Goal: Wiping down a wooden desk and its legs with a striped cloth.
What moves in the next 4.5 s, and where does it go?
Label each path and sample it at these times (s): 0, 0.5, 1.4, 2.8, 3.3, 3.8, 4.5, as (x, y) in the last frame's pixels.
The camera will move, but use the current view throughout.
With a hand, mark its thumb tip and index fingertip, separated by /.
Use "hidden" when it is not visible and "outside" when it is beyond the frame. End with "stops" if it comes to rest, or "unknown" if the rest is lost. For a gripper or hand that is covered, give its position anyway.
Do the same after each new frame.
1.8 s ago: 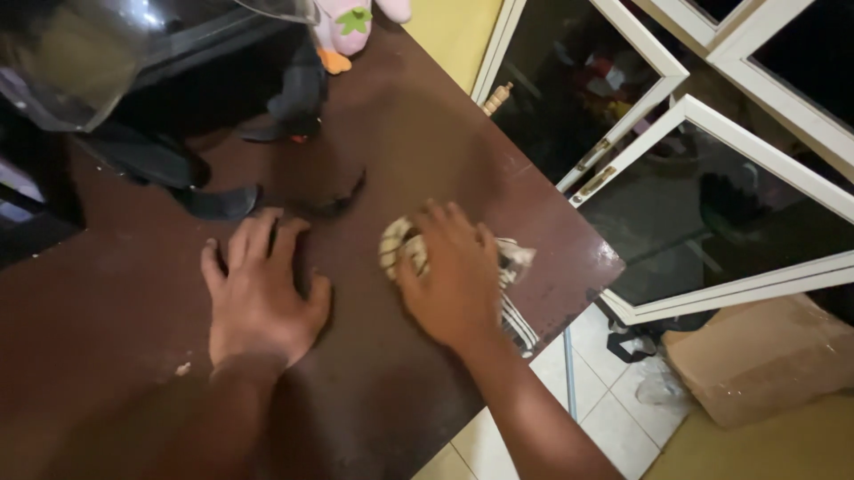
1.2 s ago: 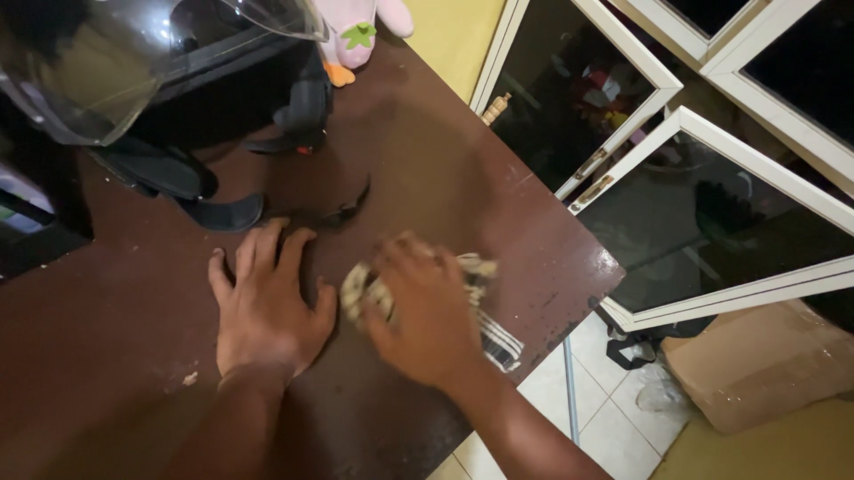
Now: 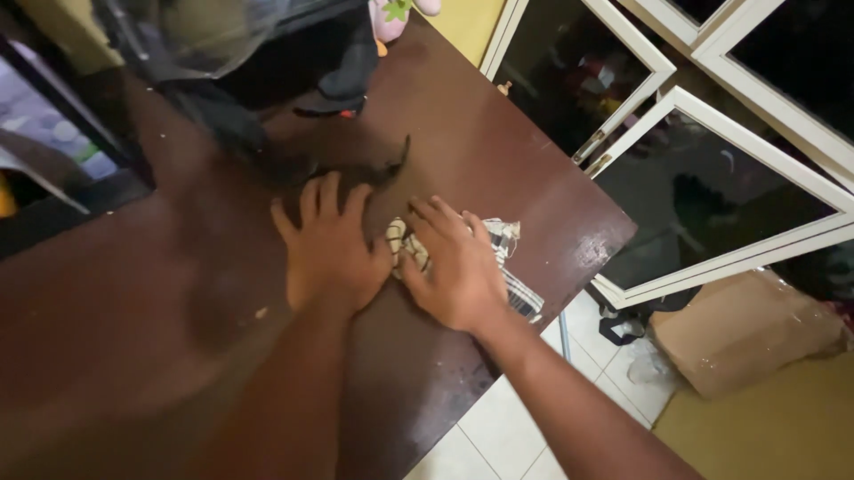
black and white striped cloth: (454, 256) (424, 281) (277, 438) (365, 396) (365, 387) (325, 418) (369, 371)
left hand: (382, 239)/(360, 187) (321, 325)/(328, 269) (184, 470)/(184, 397) (190, 468)/(189, 401) (195, 465)/(194, 396) stops
right hand: (410, 248)/(415, 205) (374, 278)/(385, 235) (219, 442)/(229, 375) (310, 391)/(316, 335) (302, 383)/(311, 329) (258, 442)/(258, 379) (310, 379)/(315, 322)

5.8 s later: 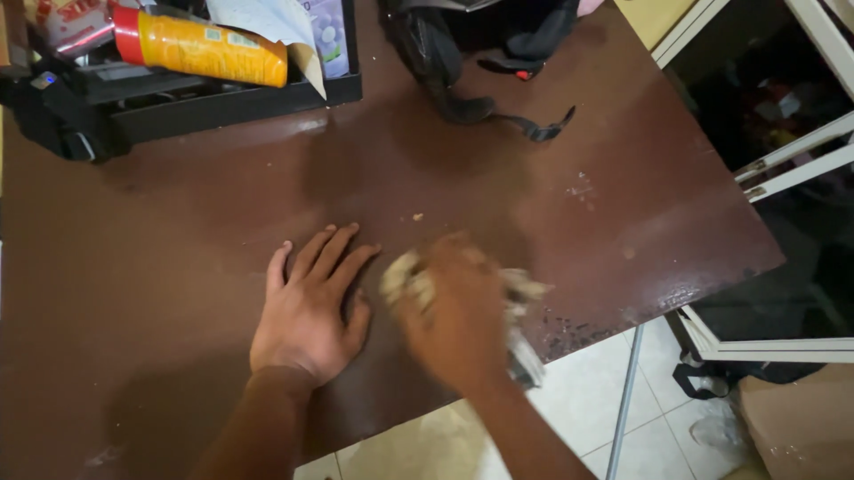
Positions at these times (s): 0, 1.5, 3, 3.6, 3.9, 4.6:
black and white striped cloth: (462, 297) (460, 301) (368, 317) (270, 278) (243, 281) (337, 248)
left hand: (361, 303)/(370, 247) (361, 308)/(369, 249) (267, 316)/(276, 261) (140, 281)/(123, 228) (139, 278)/(118, 227) (142, 276)/(115, 226)
right hand: (404, 294)/(421, 255) (410, 303)/(424, 260) (315, 310)/(333, 257) (207, 290)/(213, 237) (174, 296)/(179, 246) (288, 227)/(309, 191)

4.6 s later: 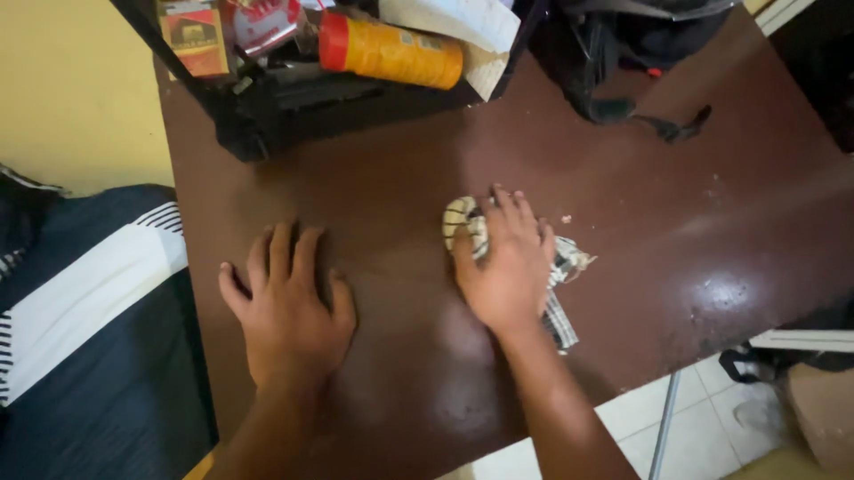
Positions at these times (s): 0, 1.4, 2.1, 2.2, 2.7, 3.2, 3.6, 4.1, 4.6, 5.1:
black and white striped cloth: (514, 253) (448, 247) (426, 225) (419, 232) (421, 254) (444, 244) (424, 264) (432, 265) (485, 281) (374, 263)
left hand: (338, 278)/(312, 230) (334, 275)/(310, 229) (331, 277)/(305, 228) (326, 280)/(305, 228) (323, 286)/(309, 230) (323, 281)/(312, 227) (324, 282)/(311, 228) (325, 282)/(316, 231) (326, 279)/(314, 231) (298, 259)/(294, 221)
right hand: (463, 231)/(483, 196) (395, 261)/(389, 211) (377, 235)/(372, 189) (366, 248)/(361, 201) (373, 285)/(352, 241) (395, 257)/(386, 209) (372, 284)/(360, 239) (385, 288)/(372, 238) (434, 278)/(441, 232) (323, 284)/(314, 219)

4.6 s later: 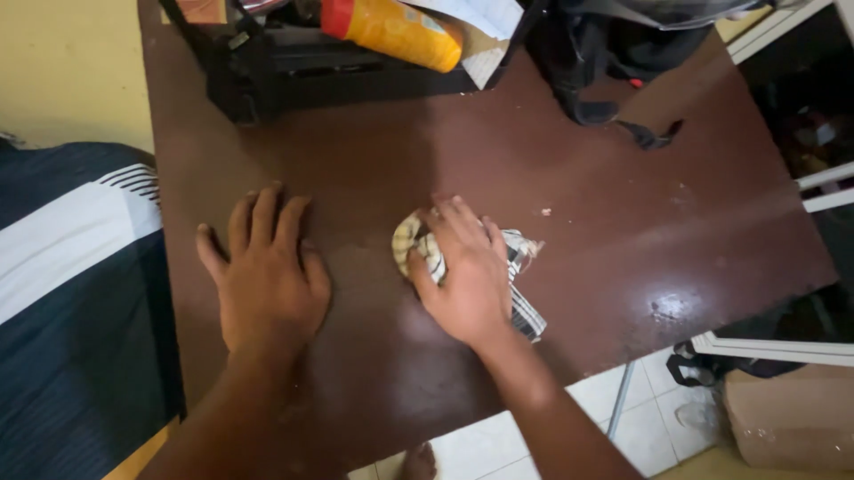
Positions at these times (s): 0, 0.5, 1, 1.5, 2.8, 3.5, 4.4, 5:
black and white striped cloth: (464, 260) (357, 236) (288, 189) (222, 201) (178, 170) (146, 127) (160, 83) (154, 68)
left hand: (308, 248)/(299, 199) (279, 227)/(277, 189) (209, 148)/(164, 84) (190, 132)/(169, 113) (116, 149)/(172, 143) (91, 113)/(161, 111) (37, 80)/(165, 119) outside/(39, 49)
right hand: (415, 254)/(425, 211) (304, 253)/(300, 186) (233, 195)/(252, 141) (175, 229)/(166, 180) (117, 192)/(115, 136) (95, 141)/(100, 78) (107, 85)/(121, 27) (106, 71)/(116, 10)

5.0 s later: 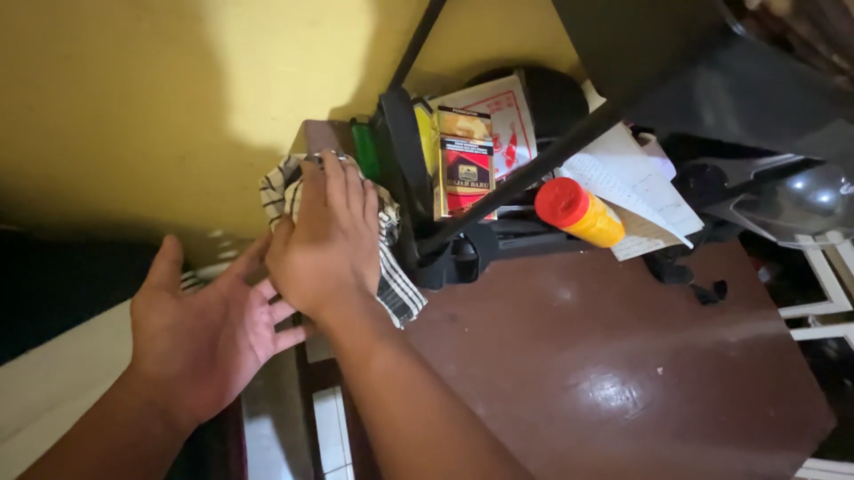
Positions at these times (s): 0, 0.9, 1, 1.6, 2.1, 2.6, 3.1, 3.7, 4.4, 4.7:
black and white striped cloth: (336, 220) (337, 222) (340, 241) (383, 360) outside outside (681, 470) (706, 429) (726, 409) (720, 407)
left hand: (170, 232)/(294, 226) (163, 213)/(294, 229) (177, 233)/(294, 244) (291, 347)/(333, 346) outside/(460, 442) outside/(620, 453) (696, 465)/(689, 412) (709, 401)/(714, 375) (648, 345)/(661, 310) (651, 344)/(664, 308)
right hand: (285, 220)/(313, 161) (286, 228)/(302, 167) (287, 252)/(301, 189) (313, 381)/(326, 309) outside/(447, 458) outside/(574, 454) (635, 464)/(644, 407) (667, 407)/(688, 368) (710, 395)/(719, 364) (706, 395)/(710, 361)

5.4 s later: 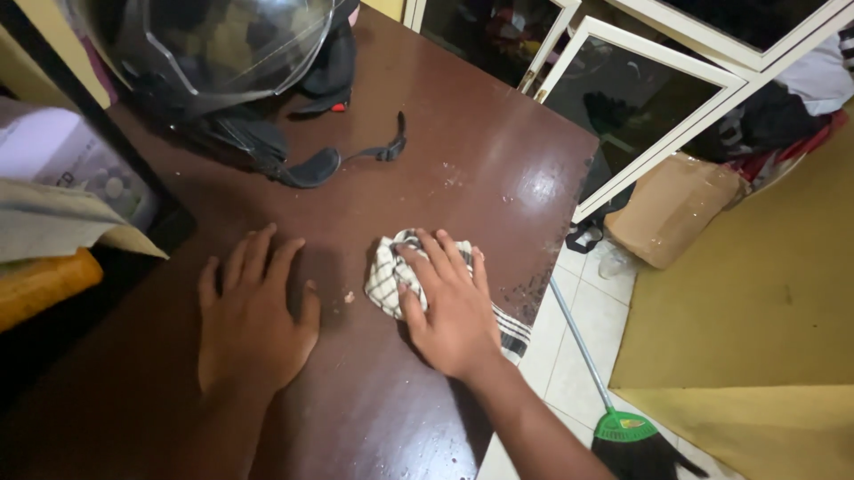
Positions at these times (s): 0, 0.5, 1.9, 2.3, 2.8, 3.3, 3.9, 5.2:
black and white striped cloth: (430, 283) (413, 290) (431, 254) (432, 254) (412, 271) (411, 292) (399, 287) (412, 243)
right hand: (405, 289)/(404, 246) (385, 302)/(379, 258) (404, 267)/(391, 229) (407, 270)/(397, 225) (388, 294)/(373, 249) (390, 313)/(367, 277) (381, 322)/(354, 278) (393, 260)/(378, 220)

